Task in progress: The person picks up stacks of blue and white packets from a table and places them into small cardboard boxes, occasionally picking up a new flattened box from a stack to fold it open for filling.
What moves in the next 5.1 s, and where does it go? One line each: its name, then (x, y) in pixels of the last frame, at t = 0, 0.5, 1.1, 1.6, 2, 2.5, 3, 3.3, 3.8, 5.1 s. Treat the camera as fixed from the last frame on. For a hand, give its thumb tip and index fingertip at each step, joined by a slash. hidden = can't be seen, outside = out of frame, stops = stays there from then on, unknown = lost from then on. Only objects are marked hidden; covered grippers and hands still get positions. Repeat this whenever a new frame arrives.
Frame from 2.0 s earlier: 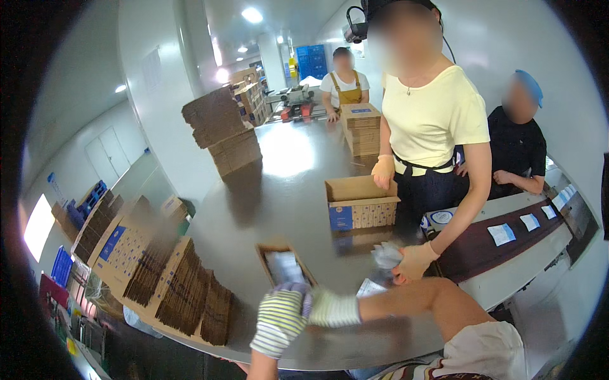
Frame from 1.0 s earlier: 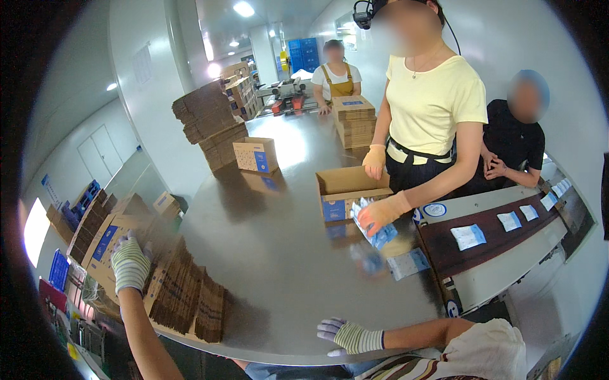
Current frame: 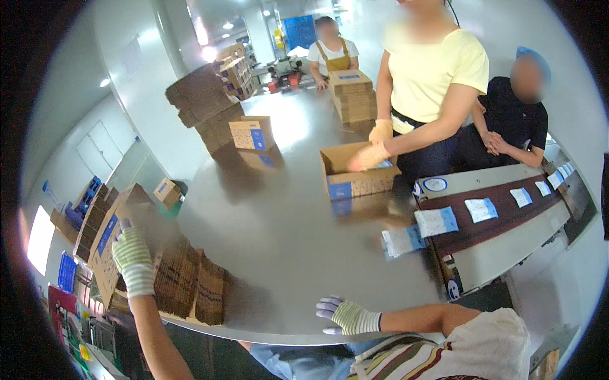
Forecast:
small brown cardboard box with blue label: (114, 239) (216, 255) (288, 313) (307, 317) (298, 315) (281, 305) (279, 294) (278, 291) (270, 294) (261, 305)
left hand: (134, 236)/(131, 222) (198, 330)/(173, 302) (239, 336)/(231, 323) (231, 322)/(215, 319) (252, 327)/(231, 309) (262, 313)/(245, 311) (284, 286)/(271, 278) (302, 305)/(280, 285) (294, 314)/(278, 302) (305, 340)/(295, 314)
right hand: (327, 331)/(320, 313) (350, 378)/outside (352, 224)/(355, 201) (345, 241)/(344, 243) (319, 268)/(315, 238) (298, 288)/(326, 275) (294, 276)/(297, 263) (295, 274)/(292, 260) (293, 298)/(297, 264) (291, 184)/(298, 161)

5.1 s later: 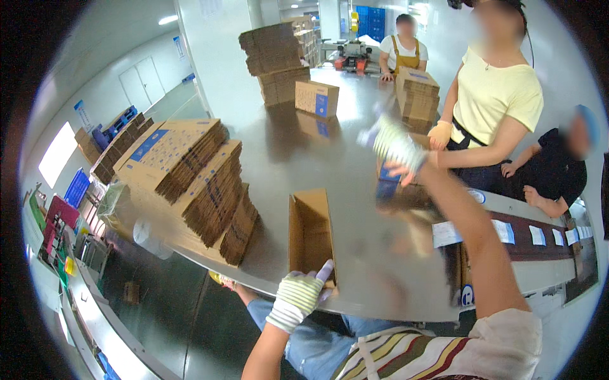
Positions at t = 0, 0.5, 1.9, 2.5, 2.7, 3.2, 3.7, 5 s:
small brown cardboard box with blue label: (311, 237) (320, 227) (323, 234) (326, 228) (333, 225) (313, 232) (332, 226) (390, 258)
stack of blue and white packets: (447, 233) (447, 233) (447, 233) (447, 233) (456, 235) (403, 221) (374, 253) (451, 287)
left hand: (328, 292)/(328, 263) (343, 282)/(338, 244) (335, 281)/(329, 247) (343, 278)/(344, 245) (348, 273)/(351, 242) (336, 280)/(333, 250) (372, 300)/(371, 277) (428, 282)/(409, 280)
right hand: (360, 143)/(370, 127) (358, 213)/(358, 199) (395, 284)/(386, 276) (464, 221)/(451, 209) (446, 242)/(435, 232) (371, 243)/(360, 232) (366, 270)/(352, 242) (500, 263)/(502, 241)

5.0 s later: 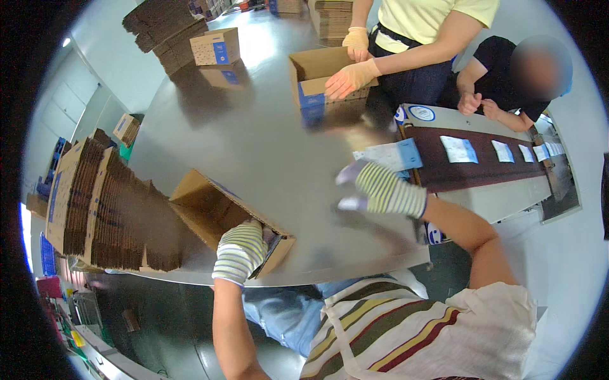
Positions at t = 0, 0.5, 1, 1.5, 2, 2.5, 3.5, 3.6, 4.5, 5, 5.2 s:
small brown cardboard box with blue label: (228, 221) (227, 223) (223, 220) (238, 222) (226, 226) (207, 217) (220, 228) (227, 219) (245, 243) (244, 232) (237, 229)
stack of blue and white packets: (269, 238) (267, 242) (272, 242) (258, 266) stops
stack of blue and white packets: (390, 158) (381, 164) (273, 183) (223, 207) (242, 229) (244, 234) (250, 246) (258, 237) (258, 246) hidden hidden
stack of blue and white packets: hidden hidden hidden hidden (372, 169) (372, 169) (371, 162) (378, 163) (186, 203) (199, 212) (203, 222)
left hand: (266, 234)/(255, 234) (267, 237)/(253, 234) (273, 236)/(261, 235) (259, 221)/(250, 213) (230, 203)/(230, 203) (236, 227)/(225, 221) (244, 232)/(231, 222) (248, 227)/(237, 215) (251, 230)/(237, 219) (266, 231)/(250, 220) (267, 234)/(256, 230)
right hand: (348, 203)/(348, 180) (391, 163)/(376, 149) (300, 211)/(284, 198) (244, 214)/(226, 186) (273, 282)/(260, 267) (257, 289)/(247, 275) (390, 148)/(379, 137) (383, 153)/(372, 141) (201, 216)/(183, 179) (230, 220)/(199, 188) (238, 222)/(205, 179)

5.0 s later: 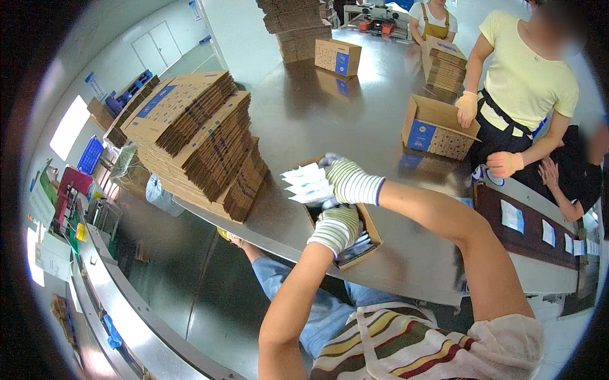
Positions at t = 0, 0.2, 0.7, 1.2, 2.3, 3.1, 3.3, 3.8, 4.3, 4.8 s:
small brown cardboard box with blue label: (338, 217) (333, 212) (348, 174) (356, 60) stops
small brown cardboard box with blue label: (171, 101) (171, 101) (171, 101) (171, 101) (164, 100) (375, 188) (370, 223) (364, 237) (361, 232) (355, 231)
stack of blue and white packets: (308, 183) (317, 190) (351, 164) hidden hidden hidden hidden hidden hidden hidden
left hand: (358, 223)/(346, 209) (357, 225)/(347, 220) (358, 212)/(360, 198) (254, 168)/(256, 148) (217, 95)/(213, 77) (316, 209)/(295, 186) (281, 234)/(282, 225) (277, 258)/(291, 247) (288, 235)/(286, 233) (292, 235)/(273, 226)
right hand: (332, 201)/(316, 165) (347, 203)/(336, 158) (340, 209)/(329, 200) (423, 198)/(400, 184) (447, 202)/(424, 202) (462, 179)/(444, 166) (451, 191)/(438, 178) (443, 203)/(437, 190) (438, 196)/(430, 191) (424, 186)/(422, 178)

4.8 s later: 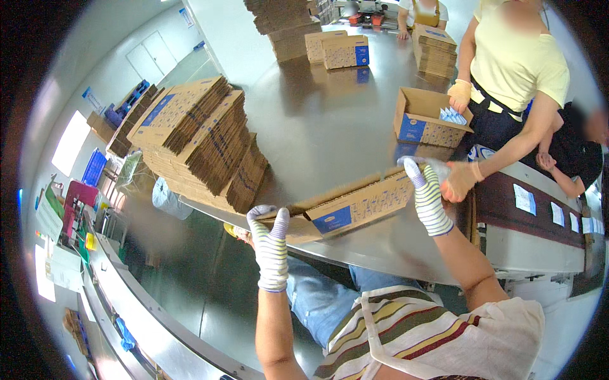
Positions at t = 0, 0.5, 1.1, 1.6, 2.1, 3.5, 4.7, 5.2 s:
small brown cardboard box with blue label: (343, 209) (337, 201) (332, 203) (319, 171) (327, 212) (318, 194) stops
left hand: (285, 214)/(270, 209) (306, 203)/(282, 196) (348, 202)/(333, 198) (318, 214)/(301, 200) (299, 270)/(293, 260) (325, 243)/(320, 249) (316, 241)/(315, 247) (319, 241)/(314, 245)
right hand: (404, 165)/(403, 159) (367, 205)/(376, 199) (358, 186)/(353, 177) (358, 187)/(365, 154) (324, 234)/(320, 222) (324, 182)/(318, 185) (320, 184)/(315, 182) (346, 227)/(341, 215)

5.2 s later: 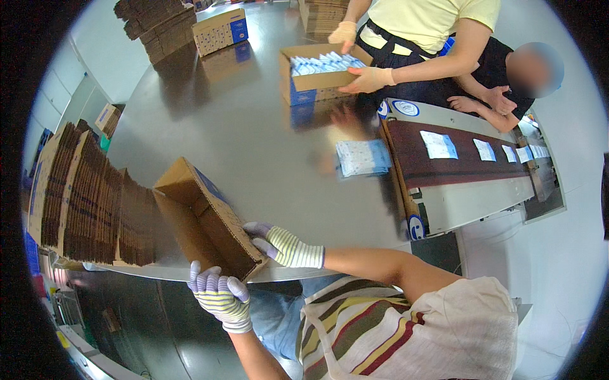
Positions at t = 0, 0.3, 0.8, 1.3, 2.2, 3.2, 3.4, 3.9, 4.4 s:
small brown cardboard box with blue label: (209, 220) (208, 222) (209, 222) (205, 224) (208, 206) (194, 217) (209, 217) (207, 218) (204, 220)
stack of blue and white packets: (363, 158) (363, 158) (363, 158) (362, 157) (211, 232) (239, 261) (242, 251) stops
left hand: (229, 277)/(227, 281) (230, 277)/(228, 282) (231, 278)/(228, 283) (228, 278)/(228, 283) (244, 276)/(231, 273) (239, 245)/(230, 240) (241, 247)/(229, 242) stops
right hand: (255, 240)/(245, 227) (275, 247)/(269, 236) (372, 128)/(372, 122) (377, 153)/(362, 144) (235, 235)/(214, 202) (252, 263)/(243, 241) (296, 222)/(292, 193) (438, 145)/(428, 132) (373, 177)/(363, 151)

